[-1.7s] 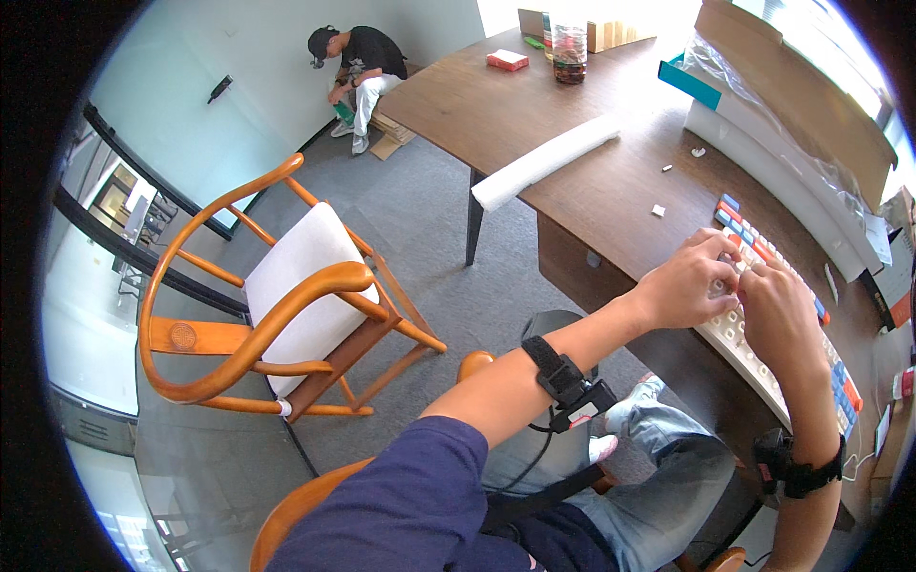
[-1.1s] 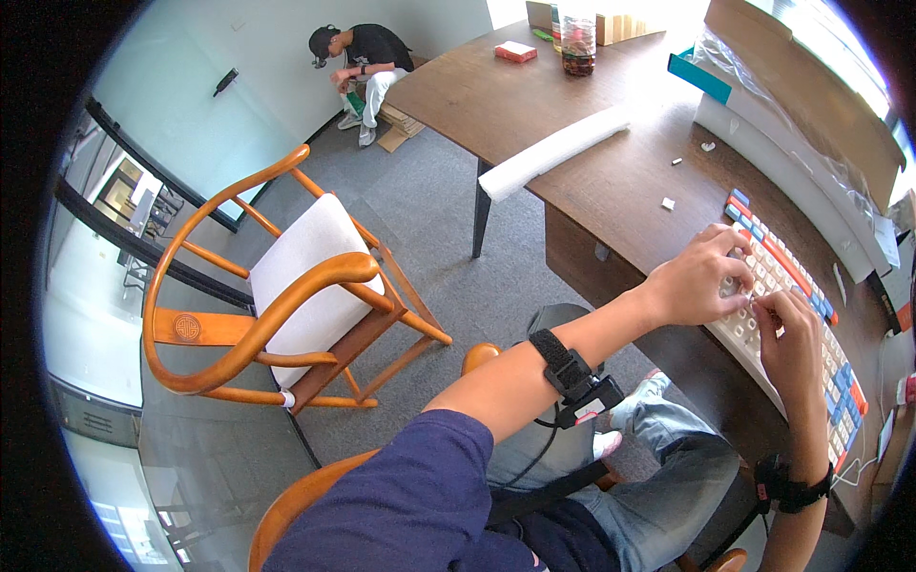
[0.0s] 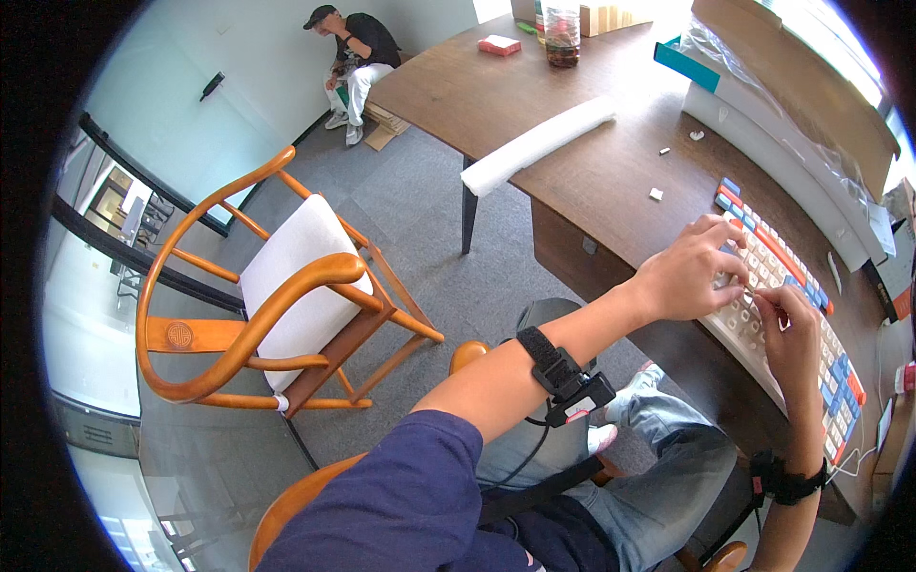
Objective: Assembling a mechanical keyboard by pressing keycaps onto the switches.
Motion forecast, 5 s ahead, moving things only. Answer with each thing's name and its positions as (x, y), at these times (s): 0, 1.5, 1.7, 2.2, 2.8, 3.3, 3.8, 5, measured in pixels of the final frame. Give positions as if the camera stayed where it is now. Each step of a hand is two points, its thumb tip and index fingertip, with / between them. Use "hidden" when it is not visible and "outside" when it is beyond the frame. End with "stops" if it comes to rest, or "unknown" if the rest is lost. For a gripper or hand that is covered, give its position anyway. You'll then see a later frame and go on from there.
small keychain screwdriver: (750, 293) (751, 296) (750, 291) (762, 305) (748, 307) (731, 303) (723, 300) hidden
cream keycap: hidden hidden hidden hidden (720, 210) (765, 169) hidden (729, 194)
left hand: (739, 297)/(740, 283) (741, 299)/(741, 286) (743, 297)/(742, 285) (745, 290)/(746, 275) (720, 219)/(718, 204) (762, 171)/(755, 158) (734, 195)/(730, 186) (727, 188)/(725, 185)
right hand: (759, 302)/(763, 300) (762, 315)/(760, 299) (766, 305)/(763, 293) (774, 321)/(773, 310) (757, 327)/(760, 315) (746, 328)/(750, 317) stops

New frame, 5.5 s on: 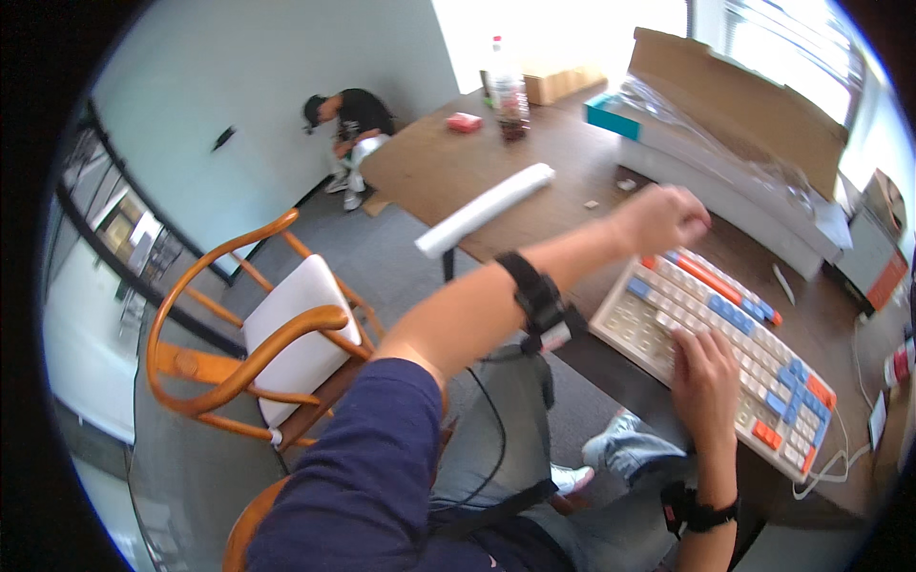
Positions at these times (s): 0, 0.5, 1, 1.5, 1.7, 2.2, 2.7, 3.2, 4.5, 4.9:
small keychain screwdriver: hidden hidden (707, 331) (695, 319) (687, 322) (695, 373) (544, 221) stops
small twisted white wipe: (783, 283) (783, 283) (783, 283) (783, 283) (783, 283) (783, 283) (783, 283) (794, 289) (672, 353) (643, 335)
left hand: (704, 231)/(703, 225) (660, 324)/(658, 315) (651, 327)/(658, 315) (653, 329)/(669, 318) (655, 327)/(670, 318) (649, 342)/(656, 325) (594, 217)/(602, 220) (545, 225)/(544, 228) (597, 253)/(601, 245) (599, 250)/(600, 244)
right hand: (685, 351)/(684, 341) (699, 339)/(700, 335) (707, 331)/(710, 326) (697, 328)/(693, 316) (694, 328)/(686, 316) (700, 376)/(703, 367) (777, 295)/(780, 278) (802, 298)/(806, 295) (692, 372)/(682, 352) (662, 353)/(656, 340)

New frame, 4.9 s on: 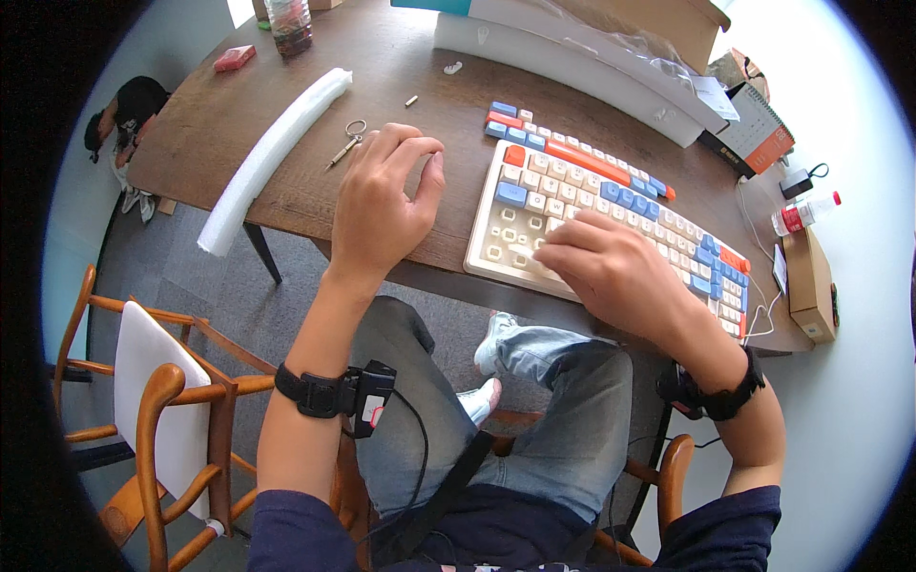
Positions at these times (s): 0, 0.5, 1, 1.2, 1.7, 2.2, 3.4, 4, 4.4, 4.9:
small twisted white wipe: (524, 252) (533, 252) (510, 186) (509, 239) (494, 218) hidden hidden hidden hidden hidden
right hand: (559, 268)/(546, 255) (569, 271)/(560, 255) (544, 199)/(540, 184) (549, 259)/(533, 240) (523, 216)/(513, 208) (515, 254)/(493, 239) (513, 250)/(503, 233) (523, 256)/(519, 249) (531, 250)/(524, 240) (524, 244)/(527, 237)

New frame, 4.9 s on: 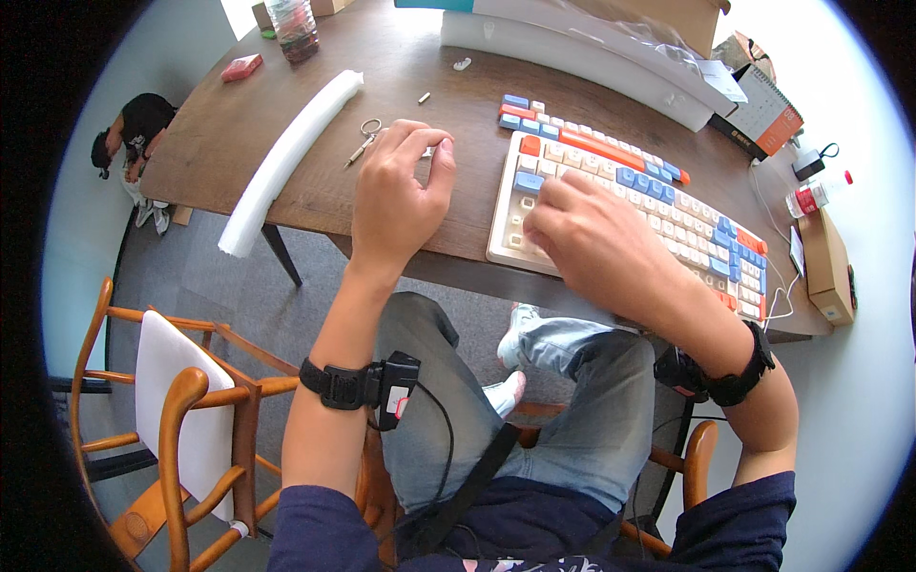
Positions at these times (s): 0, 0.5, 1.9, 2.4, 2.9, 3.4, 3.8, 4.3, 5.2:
right hand: (545, 232)/(547, 224) (579, 219)/(566, 233) (540, 264)/(539, 257) (540, 239)/(550, 235) (552, 259)/(557, 245) (556, 265)/(560, 257) (539, 265)/(554, 260) (541, 261)/(553, 259) (543, 242)/(542, 234)

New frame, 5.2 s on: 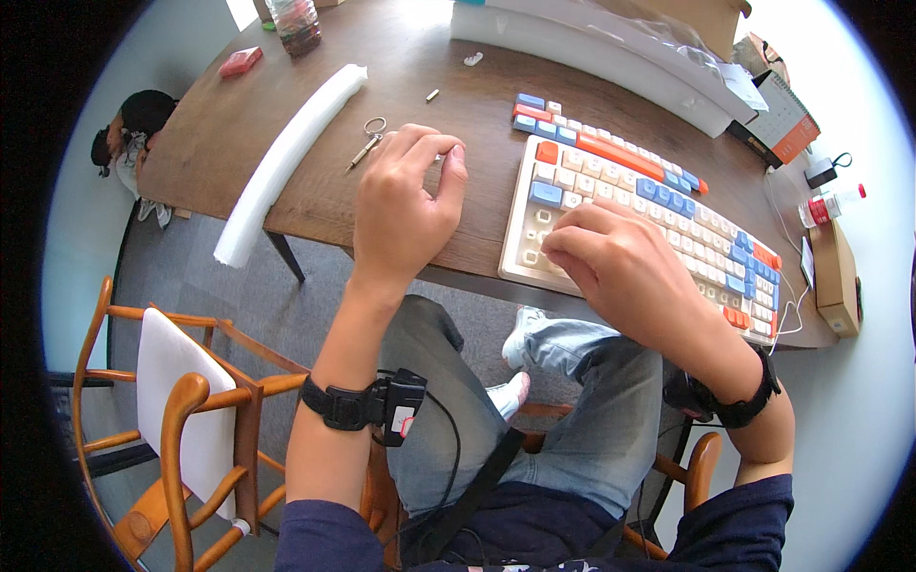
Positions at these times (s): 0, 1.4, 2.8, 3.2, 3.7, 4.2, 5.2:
small twisted white wipe: hidden (536, 244) (552, 221) (551, 214) (556, 232) (562, 249) (594, 234)
left hand: (453, 151)/(454, 147) (513, 283)/(529, 229) stops
right hand: (558, 256)/(557, 248) (549, 264)/(558, 243) (567, 226)/(571, 216) (566, 213)/(570, 199) (566, 231)/(572, 216) (579, 255)/(592, 245) (598, 222)/(610, 205)

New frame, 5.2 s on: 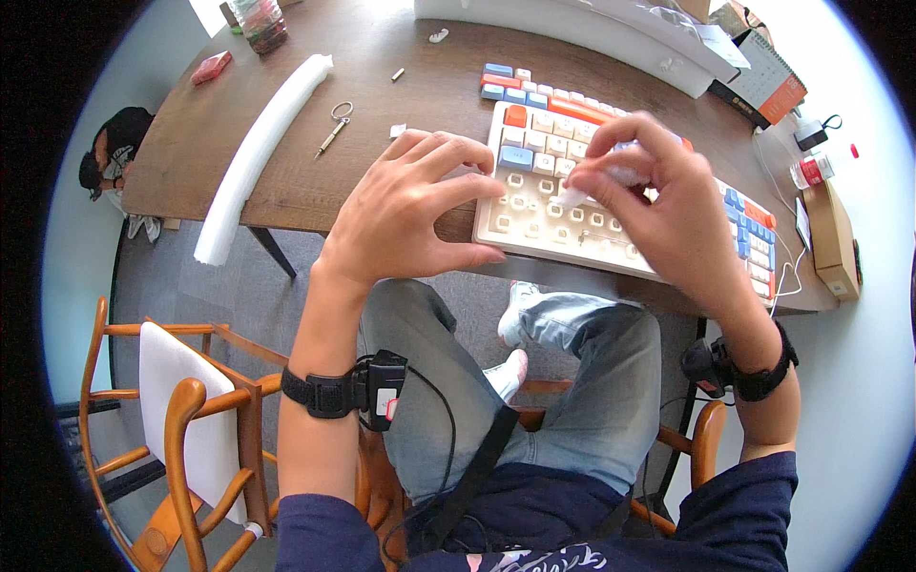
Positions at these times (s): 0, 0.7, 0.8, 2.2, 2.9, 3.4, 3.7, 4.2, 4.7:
small twisted white wipe: (572, 193) (580, 222) (579, 222) hidden hidden (671, 213) (769, 243) (756, 227) (748, 242)
left hand: (492, 253)/(502, 192) (490, 254)/(502, 189) (491, 255)/(502, 189) (490, 250)/(499, 187) (504, 247)/(510, 189) (519, 251)/(515, 193) (522, 216)/(508, 170) (383, 112)/(371, 106) (328, 136)/(317, 145)
right hand: (576, 180)/(588, 162) (597, 241)/(596, 222) (598, 240)/(597, 222) (605, 240)/(598, 223) (573, 201)/(559, 184) (687, 218)/(689, 207) (755, 224)/(757, 218) (762, 239)/(767, 234) (758, 250)/(760, 245)

